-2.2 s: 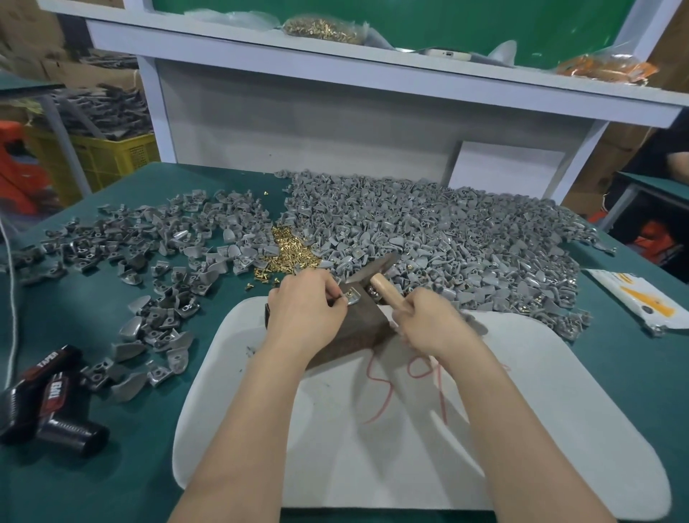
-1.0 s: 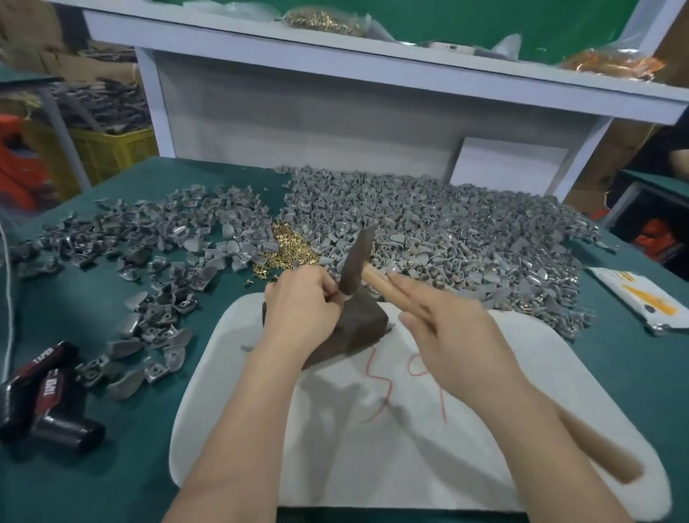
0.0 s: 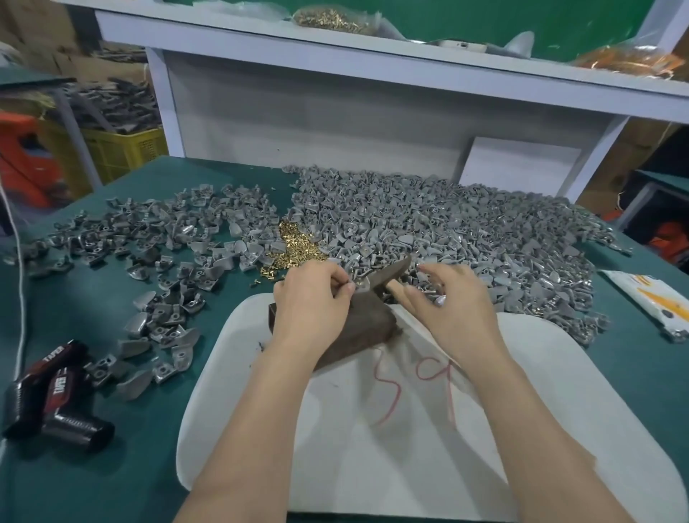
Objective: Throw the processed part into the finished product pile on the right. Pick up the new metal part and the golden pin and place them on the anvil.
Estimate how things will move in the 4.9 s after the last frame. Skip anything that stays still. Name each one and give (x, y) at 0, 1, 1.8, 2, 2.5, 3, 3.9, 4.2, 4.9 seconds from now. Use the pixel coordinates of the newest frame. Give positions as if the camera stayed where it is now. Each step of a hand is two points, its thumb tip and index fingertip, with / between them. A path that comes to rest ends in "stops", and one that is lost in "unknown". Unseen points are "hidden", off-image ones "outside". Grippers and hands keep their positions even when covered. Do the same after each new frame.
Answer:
wooden-handled hammer: (452, 347) (484, 373) stops
small grey metal part: hidden hidden (283, 227) (287, 232) (253, 237) (272, 229) (360, 274) (362, 281) (355, 293)
tiny golden pin: hidden hidden hidden hidden hidden hidden (366, 268) (370, 273) (359, 291)
left hand: (351, 277)/(355, 282) (231, 254)/(222, 236) (241, 249)/(232, 230) (281, 236)/(282, 220) (251, 239)/(251, 235) (269, 231)/(272, 224) (360, 275)/(366, 277) (363, 280)/(361, 276) (357, 290)/(356, 293)
right hand: (401, 282)/(414, 264) (257, 266)/(252, 271) (278, 229)/(281, 227) (288, 237)/(291, 232) (286, 268)/(289, 266) (282, 259)/(283, 261) (367, 275)/(363, 264) (376, 274)/(372, 273) (366, 287)/(361, 290)

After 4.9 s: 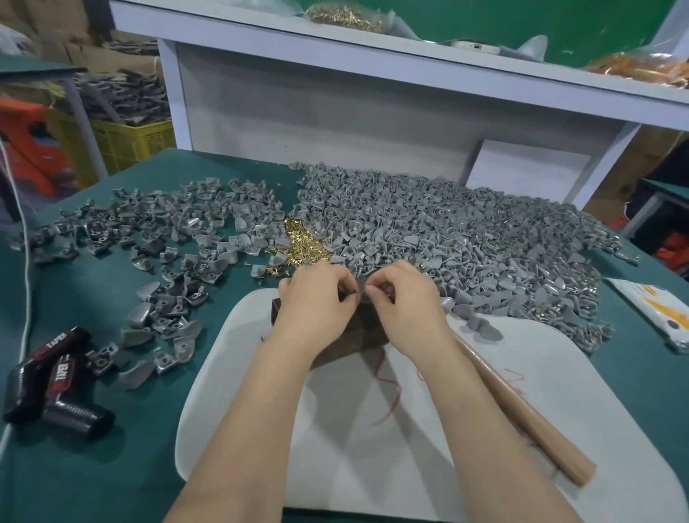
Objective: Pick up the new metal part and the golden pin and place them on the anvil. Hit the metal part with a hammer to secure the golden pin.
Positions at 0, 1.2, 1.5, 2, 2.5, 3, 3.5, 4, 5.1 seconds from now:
wooden-handled hammer: (487, 373) (487, 373) (487, 373) (487, 373) (487, 373) (487, 373) (445, 291) (446, 281) (443, 296)
right hand: (370, 286)/(364, 288) (369, 287)/(364, 289) (369, 284)/(363, 287) (367, 280)/(363, 283) (369, 281)/(364, 280) (381, 274)/(373, 275) (428, 288)/(431, 281) (422, 272)/(409, 218) (413, 290)/(398, 241)

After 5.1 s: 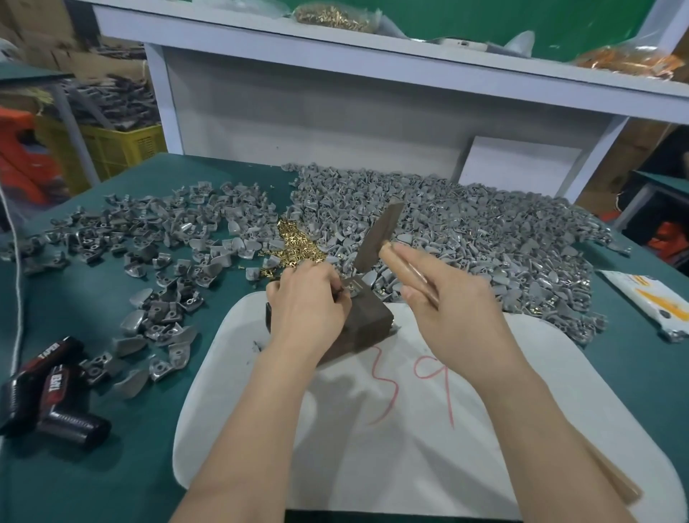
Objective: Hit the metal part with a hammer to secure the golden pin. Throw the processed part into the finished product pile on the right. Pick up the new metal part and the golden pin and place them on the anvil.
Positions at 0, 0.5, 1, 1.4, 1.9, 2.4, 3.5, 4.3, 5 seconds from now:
wooden-handled hammer: (436, 294) (436, 278) (418, 288) (405, 312) (484, 370) stops
small grey metal part: hidden hidden hidden hidden hidden hidden (250, 223) (288, 224) (354, 272)
tiny golden pin: hidden hidden hidden hidden hidden hidden hidden (300, 227) (364, 272)
left hand: (344, 285)/(343, 287) (341, 282)/(342, 292) (340, 279)/(342, 291) (352, 268)/(356, 271) (221, 229)/(233, 231) (190, 234)/(222, 231) (249, 227)/(246, 219) (293, 226)/(289, 204) (346, 266)/(351, 260)
right hand: (407, 289)/(391, 240) (415, 273)/(398, 218) (407, 285)/(404, 264) (372, 263)/(373, 251) (297, 244)/(287, 228) (287, 238)/(273, 237) (286, 272)/(284, 274) (299, 232)/(299, 231) (369, 277)/(359, 267)

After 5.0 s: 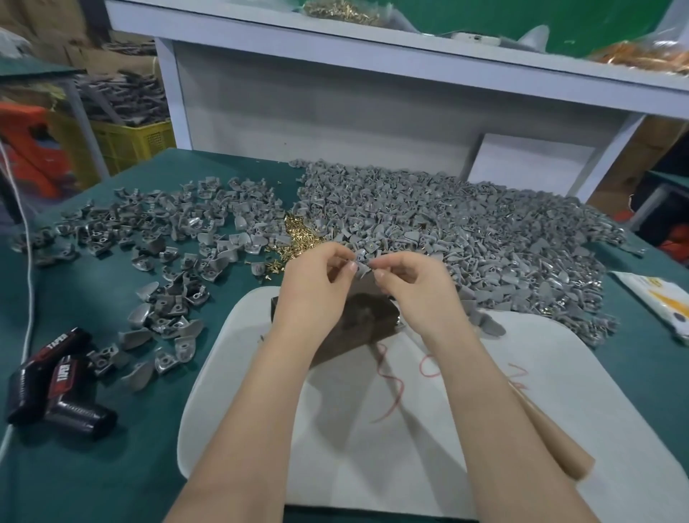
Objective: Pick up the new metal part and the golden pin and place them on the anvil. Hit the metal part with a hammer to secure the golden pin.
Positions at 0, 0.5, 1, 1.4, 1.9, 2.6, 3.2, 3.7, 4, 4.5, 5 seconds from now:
wooden-handled hammer: (517, 396) (517, 396) (517, 396) (517, 396) (517, 396) (517, 396) (517, 396) (517, 396) (517, 396) (425, 288) (441, 289)
small grey metal part: (361, 269) (365, 276) (361, 278) (353, 285) (351, 285) (353, 282) (352, 282) (352, 283) (352, 283) (359, 288) (357, 286)
tiny golden pin: (370, 269) (370, 270) (367, 271) (356, 282) hidden hidden hidden hidden hidden hidden hidden
left hand: (353, 262)/(358, 256) (365, 273)/(365, 269) (356, 264)/(355, 262) (351, 285)/(352, 285) (353, 284)/(349, 286) (345, 283)/(346, 284) (351, 282)/(349, 286) (351, 284)/(349, 288) (353, 284)/(350, 289) stops
right hand: (375, 274)/(366, 263) (371, 274)/(368, 261) (369, 272)/(366, 271) (361, 275)/(354, 276) (356, 275)/(351, 278) (363, 270)/(353, 272) (358, 276)/(351, 276) (358, 276)/(352, 276) (363, 272)/(355, 268) (420, 293)/(429, 288) (423, 279)/(412, 229)

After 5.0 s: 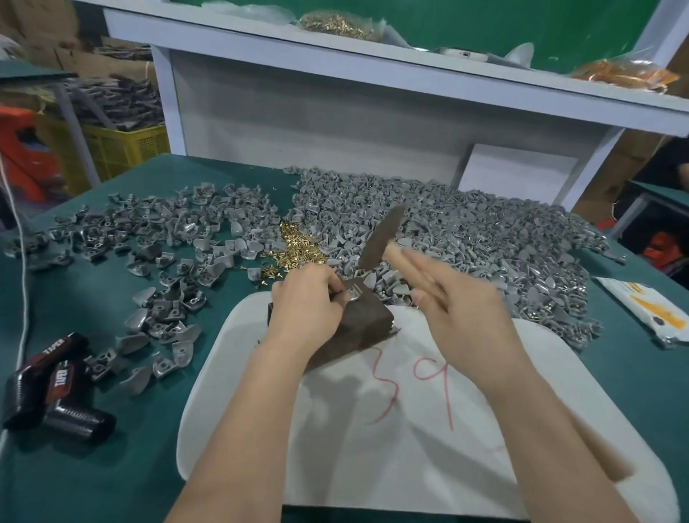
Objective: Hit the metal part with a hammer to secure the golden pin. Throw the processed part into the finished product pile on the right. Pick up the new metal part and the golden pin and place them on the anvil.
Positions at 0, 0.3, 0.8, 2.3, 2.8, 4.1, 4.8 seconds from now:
wooden-handled hammer: (436, 293) (436, 303) (455, 330) (473, 359) stops
small grey metal part: hidden hidden hidden hidden (298, 237) (335, 244) (368, 275)
tiny golden pin: hidden hidden hidden hidden hidden (357, 240) (371, 270)
left hand: (348, 291)/(348, 298) (348, 290)/(348, 294) (347, 290)/(347, 295) (217, 252)/(206, 236) (293, 235)/(294, 225) (338, 242)/(336, 247) (365, 273)/(374, 276)
right hand: (417, 284)/(407, 236) (407, 284)/(385, 234) (397, 297)/(374, 250) (262, 265)/(256, 271) (307, 244)/(303, 240) (357, 243)/(356, 237) (371, 275)/(367, 268)

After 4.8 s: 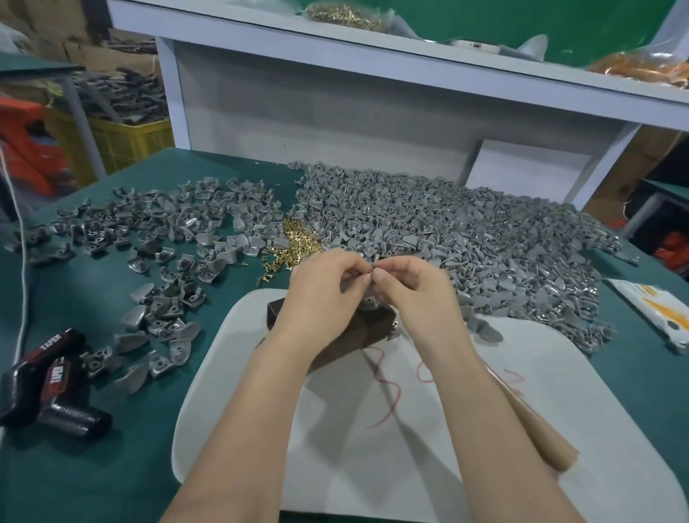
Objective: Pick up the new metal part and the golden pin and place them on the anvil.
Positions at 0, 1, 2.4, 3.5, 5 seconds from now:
wooden-handled hammer: (495, 377) (495, 377) (495, 377) (495, 377) (419, 301)
small grey metal part: (371, 274) (365, 298) (366, 298) (361, 291) (351, 289)
tiny golden pin: (375, 269) (369, 294) (370, 292) hidden hidden
left hand: (369, 272)/(377, 275) (363, 293)/(361, 298) (365, 296)/(360, 300) (359, 293)/(358, 297) (339, 286)/(340, 296)
right hand: (374, 274)/(371, 267) (375, 290)/(371, 292) (374, 289)/(369, 294) (374, 291)/(365, 273) (409, 304)/(418, 306)

